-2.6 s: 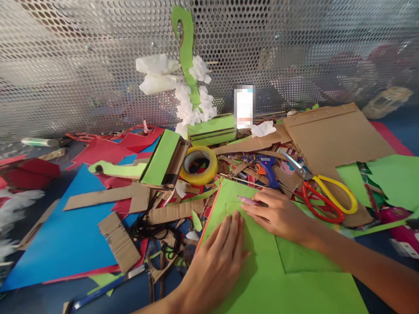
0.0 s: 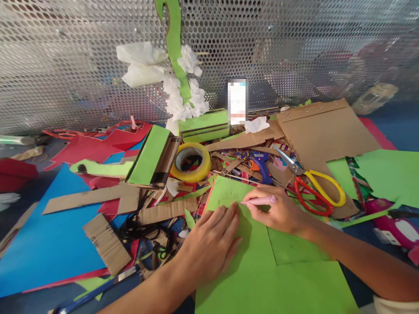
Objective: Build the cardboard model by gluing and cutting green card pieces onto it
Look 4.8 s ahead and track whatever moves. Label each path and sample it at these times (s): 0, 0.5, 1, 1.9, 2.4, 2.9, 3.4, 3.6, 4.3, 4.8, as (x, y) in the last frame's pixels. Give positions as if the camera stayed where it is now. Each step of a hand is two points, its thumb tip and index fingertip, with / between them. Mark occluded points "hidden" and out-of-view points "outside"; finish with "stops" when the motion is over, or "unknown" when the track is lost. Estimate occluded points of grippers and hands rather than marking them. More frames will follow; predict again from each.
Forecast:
pink pen: (260, 201) (261, 200) (263, 201) (265, 202) (267, 221) (268, 219) (267, 223) (268, 223) (266, 223) (260, 214)
left hand: (239, 238)/(239, 213) (237, 236)/(239, 215) (235, 232)/(240, 216) (233, 231)/(240, 217) (224, 227)/(241, 214) (221, 227)/(242, 214) (221, 228)/(241, 216) (221, 228)/(240, 216) (219, 225)/(239, 216) (224, 207)/(237, 213)
right hand: (249, 202)/(244, 204) (251, 205)/(248, 207) (252, 206)/(250, 209) (253, 206)/(251, 208) (253, 222)/(251, 225) (254, 217)/(254, 221) (254, 219)/(253, 222) (254, 219)/(253, 222) (251, 222)/(251, 226) (251, 221)/(246, 219)

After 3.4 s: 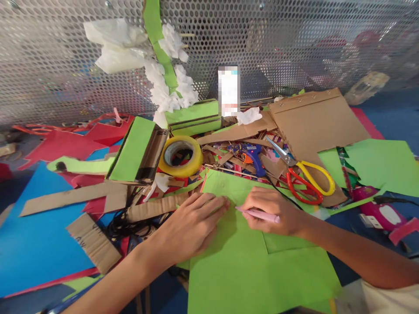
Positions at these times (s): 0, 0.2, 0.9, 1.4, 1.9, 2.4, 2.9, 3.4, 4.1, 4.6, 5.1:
pink pen: (259, 215) (260, 214) (258, 215) (252, 206) (247, 210) (245, 212) (251, 207) (253, 205) (252, 207) (261, 207) (251, 212)
left hand: (213, 221)/(233, 208) (213, 221)/(233, 209) (212, 219)/(232, 208) (217, 200)/(230, 206) (220, 201)/(229, 206) (220, 201)/(229, 206) (221, 202)/(230, 206) (220, 201)/(230, 205) (219, 202)/(230, 206) (221, 202)/(229, 206) (206, 204)/(228, 210)
right hand: (247, 210)/(245, 214) (246, 211)/(245, 214) (243, 214)/(243, 218) (243, 213)/(238, 211) (237, 214)/(235, 213) (239, 215)/(236, 214) (242, 212)/(243, 213) (243, 212)/(245, 212) (242, 212)/(243, 212) (251, 208)/(237, 206) (245, 211)/(235, 213)

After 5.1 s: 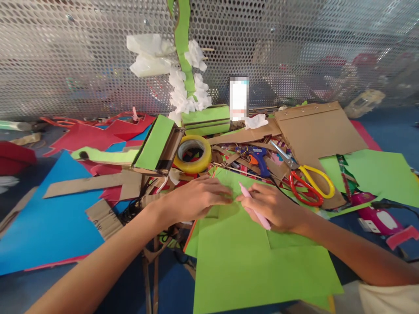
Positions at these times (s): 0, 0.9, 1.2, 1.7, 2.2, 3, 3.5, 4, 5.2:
pink pen: (255, 208) (255, 208) (255, 209) (258, 205) (263, 186) (240, 196) (240, 195) (244, 190) (244, 192)
left hand: (214, 198)/(234, 205) (188, 222)/(204, 210) (214, 222)/(225, 209) (223, 221)/(233, 204) (226, 227)/(232, 204) (225, 233)/(231, 207) (228, 235)/(233, 208) (226, 234)/(232, 209) (224, 235)/(233, 207)
right hand: (250, 207)/(241, 208) (251, 207)/(242, 206) (252, 208)/(242, 207) (253, 208)/(246, 210) (244, 186)/(234, 184) (227, 199)/(226, 200) (226, 197)/(228, 200) (229, 193)/(232, 196) (230, 191)/(234, 195)

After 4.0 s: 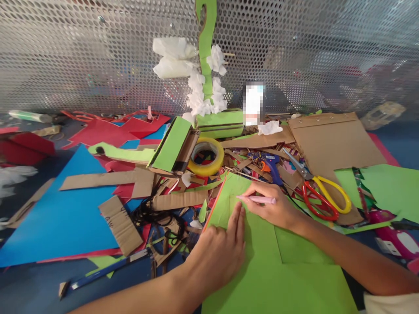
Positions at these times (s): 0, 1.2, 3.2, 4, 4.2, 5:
pink pen: (257, 199) (257, 200) (253, 210) (252, 207) (252, 206) (254, 202)
right hand: (242, 200)/(244, 203) (243, 199)/(246, 202) (245, 214)/(240, 214) (244, 210)/(240, 211) (245, 210)/(241, 211) (245, 207)/(244, 210)

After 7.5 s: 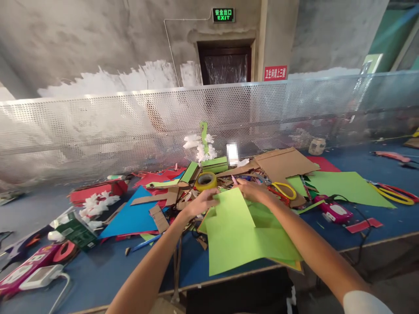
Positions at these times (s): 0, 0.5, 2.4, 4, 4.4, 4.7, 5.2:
notched green card sheet: (241, 232) (234, 218) (218, 170) (213, 170) stops
scissors with red and yellow handles: (273, 187) (273, 187) (245, 186) hidden hidden (232, 197) (231, 197)
left hand: (220, 204)/(220, 200) (211, 197)/(210, 195) (208, 180)/(207, 182) (205, 177)/(203, 183) (205, 177)/(203, 182) (205, 177)/(204, 182) (206, 177)/(205, 179)
right hand: (241, 196)/(232, 192) (239, 201)/(231, 188) (241, 186)/(241, 188) unknown

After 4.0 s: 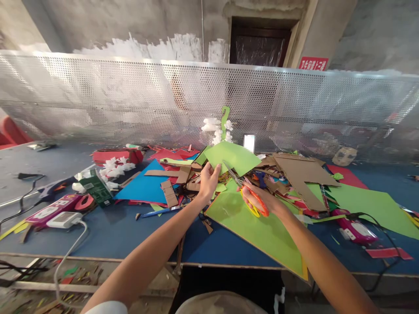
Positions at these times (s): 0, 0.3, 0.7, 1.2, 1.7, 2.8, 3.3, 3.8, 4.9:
notched green card sheet: (232, 158) (232, 157) (232, 157) (231, 157) (229, 160) (234, 161) (236, 161) stops
scissors with red and yellow handles: hidden hidden (245, 190) (244, 190) hidden (247, 189) (254, 188) stops
left hand: (220, 164)/(217, 170) (221, 163)/(217, 169) (221, 164)/(218, 169) (222, 164)/(219, 166) (223, 165)/(221, 164) (227, 167)/(227, 168) (231, 171)/(229, 173) stops

